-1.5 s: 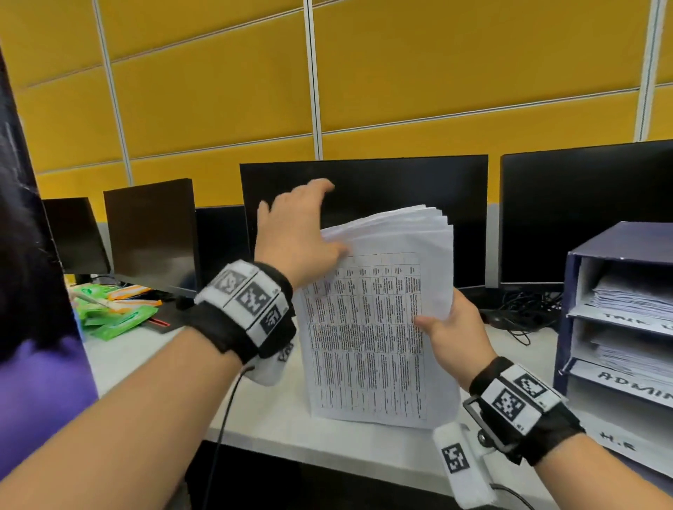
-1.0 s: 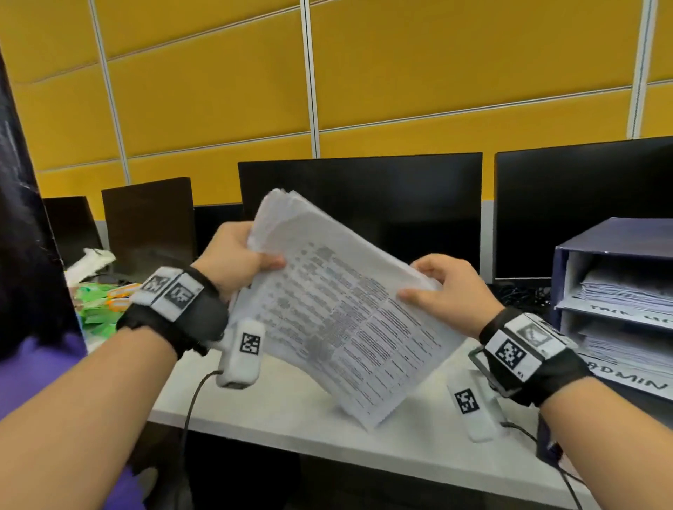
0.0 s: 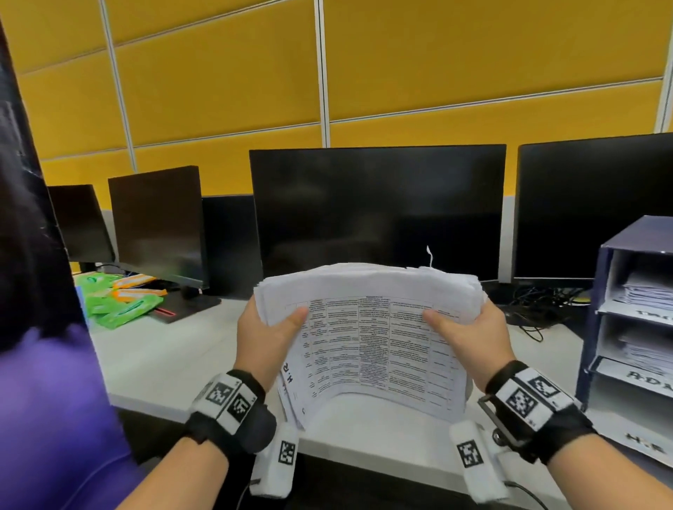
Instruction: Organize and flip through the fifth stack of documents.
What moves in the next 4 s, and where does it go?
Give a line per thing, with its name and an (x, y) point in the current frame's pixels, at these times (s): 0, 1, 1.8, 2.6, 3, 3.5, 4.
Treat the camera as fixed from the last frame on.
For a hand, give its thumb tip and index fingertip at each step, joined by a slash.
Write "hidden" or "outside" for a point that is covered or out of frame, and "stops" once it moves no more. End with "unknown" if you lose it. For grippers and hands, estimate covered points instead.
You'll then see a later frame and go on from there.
thick stack of printed documents: (370, 339) (373, 340) (373, 339) (375, 317) (378, 293) (389, 310) (388, 312)
left hand: (305, 307)/(288, 289) (314, 326)/(302, 307) (313, 305)/(301, 278) (292, 257)/(279, 246) (339, 268)/(327, 252) (348, 288)/(334, 290) (351, 316)/(323, 299)
right hand: (425, 312)/(444, 291) (433, 336)/(449, 308) (429, 308)/(456, 241) (426, 290)/(424, 276) (405, 304)/(408, 277) (418, 307)/(432, 282) (417, 325)/(428, 299)

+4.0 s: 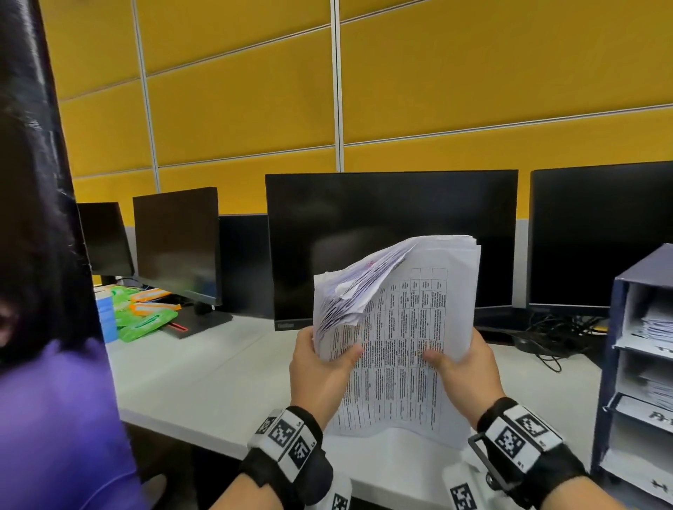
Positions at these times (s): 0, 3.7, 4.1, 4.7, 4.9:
thick stack of printed documents: (397, 336) (416, 340) (383, 317) (400, 347) (395, 347)
left hand: (359, 339)/(332, 321) (305, 286)/(304, 278) unknown

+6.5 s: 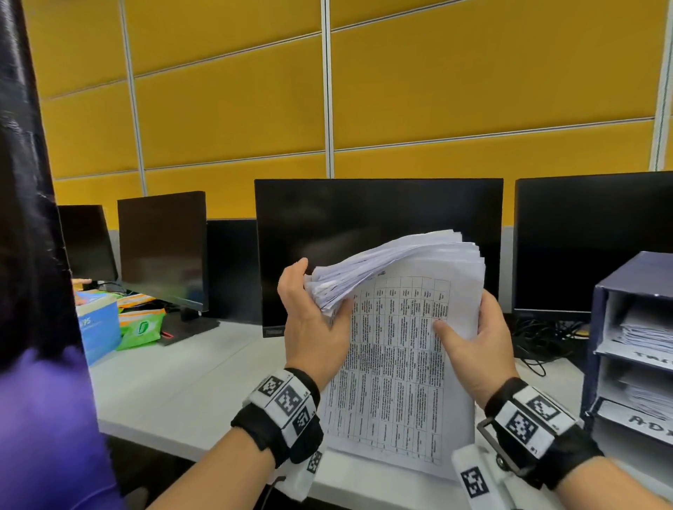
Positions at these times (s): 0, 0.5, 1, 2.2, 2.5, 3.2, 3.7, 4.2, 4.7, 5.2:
thick stack of printed documents: (400, 349) (399, 352) (397, 353) (404, 361) (404, 364) (404, 365) (401, 350) (396, 342) (399, 348) (402, 351)
form sheet with blank grid: hidden hidden hidden (269, 316) (239, 293) (357, 275) hidden hidden hidden hidden
left hand: (351, 299)/(312, 258) (350, 302)/(332, 278) (335, 282)/(336, 281) (210, 289)/(210, 297) (165, 278)/(165, 282) (330, 286)/(339, 280) (354, 296)/(347, 283) (355, 302)/(324, 289) (348, 284)/(329, 261) (329, 280)/(338, 285)
right hand: (437, 321)/(456, 287) (439, 324)/(451, 293) (440, 324)/(449, 296) (447, 326)/(454, 304) (451, 327)/(456, 306) (451, 324)/(456, 302) (448, 318)/(464, 299) (435, 327)/(461, 281) (442, 318)/(453, 290) (441, 317)/(451, 296)

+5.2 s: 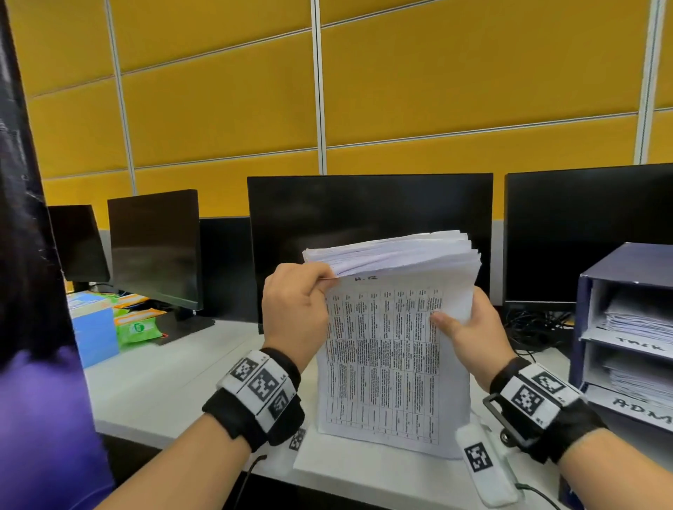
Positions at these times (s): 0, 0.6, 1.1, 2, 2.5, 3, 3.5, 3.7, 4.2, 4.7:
thick stack of printed documents: (395, 343) (432, 326) (399, 350) (400, 348) (402, 341) (400, 340) (394, 344) (391, 339) (401, 343) (398, 346)
printed table document marked H.R in black: hidden (353, 357) (248, 321) (357, 252) hidden hidden hidden hidden hidden hidden
left hand: (323, 275)/(332, 280) (272, 287)/(264, 303) (165, 281)/(169, 292) (301, 266)/(292, 277) (352, 328)/(344, 287) (353, 296)/(321, 268) (347, 290)/(334, 282) (345, 288)/(333, 279) (364, 285)/(354, 260) (348, 273)/(348, 257)
right hand: (433, 310)/(443, 289) (433, 313)/(434, 296) (437, 312)/(441, 295) (445, 311)/(444, 297) (448, 305)/(453, 292) (435, 301)/(454, 272) (430, 313)/(439, 290) (428, 321)/(438, 284) (426, 319)/(469, 256) (441, 286)/(446, 242)

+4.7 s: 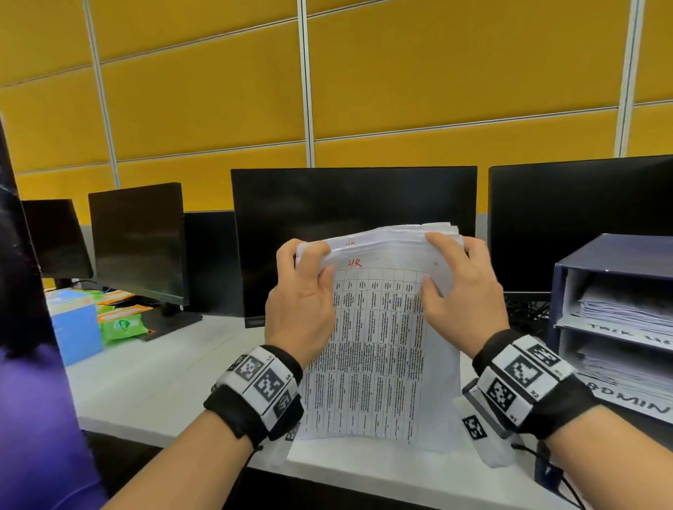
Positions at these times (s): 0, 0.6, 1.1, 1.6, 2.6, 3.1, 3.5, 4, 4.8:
thick stack of printed documents: (381, 336) (378, 328) (383, 332) (380, 328) (390, 327) (363, 318) (331, 343) (356, 348) (352, 356)
left hand: (331, 265)/(331, 250) (333, 252)/(334, 254) (326, 272)/(314, 263) (334, 262)/(333, 266) (347, 312)/(311, 286) (323, 279)/(319, 253) (257, 321)/(256, 305) (312, 352)/(295, 332) (283, 321)/(271, 303)
right hand: (423, 277)/(428, 233) (415, 273)/(419, 252) (429, 285)/(450, 257) (410, 291)/(415, 278) (438, 354)/(441, 325) (418, 324)/(399, 297) (415, 335)/(424, 304) (400, 346)/(413, 317) (419, 271)/(414, 270)

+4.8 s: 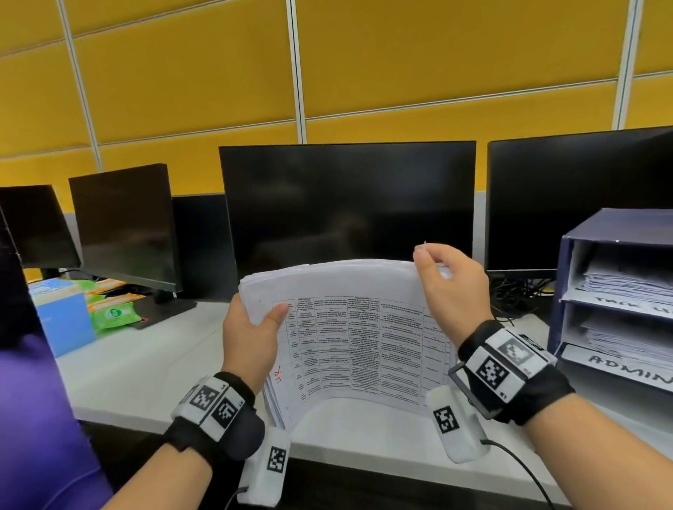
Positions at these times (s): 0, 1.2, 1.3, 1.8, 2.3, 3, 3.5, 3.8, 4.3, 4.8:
thick stack of printed documents: (352, 336) (351, 338) (350, 339) (348, 339) (351, 336) (352, 337) (362, 337) (360, 338) (358, 337) (338, 345)
left hand: (280, 303)/(267, 286) (281, 303)/(267, 284) (280, 304)/(266, 283) (278, 305)/(262, 284) (280, 298)/(262, 287) (280, 304)/(263, 285) (288, 294)/(262, 278) (286, 300)/(266, 286) (286, 306)/(282, 293) (280, 279)/(275, 265)
right hand: (420, 248)/(414, 248) (396, 277)/(394, 259) (397, 277)/(395, 265) (397, 274)/(404, 269) (436, 336)/(425, 240) (409, 309)/(432, 271) (418, 306)/(448, 260) (427, 314)/(451, 265) (420, 314)/(442, 276) (372, 307)/(385, 298)

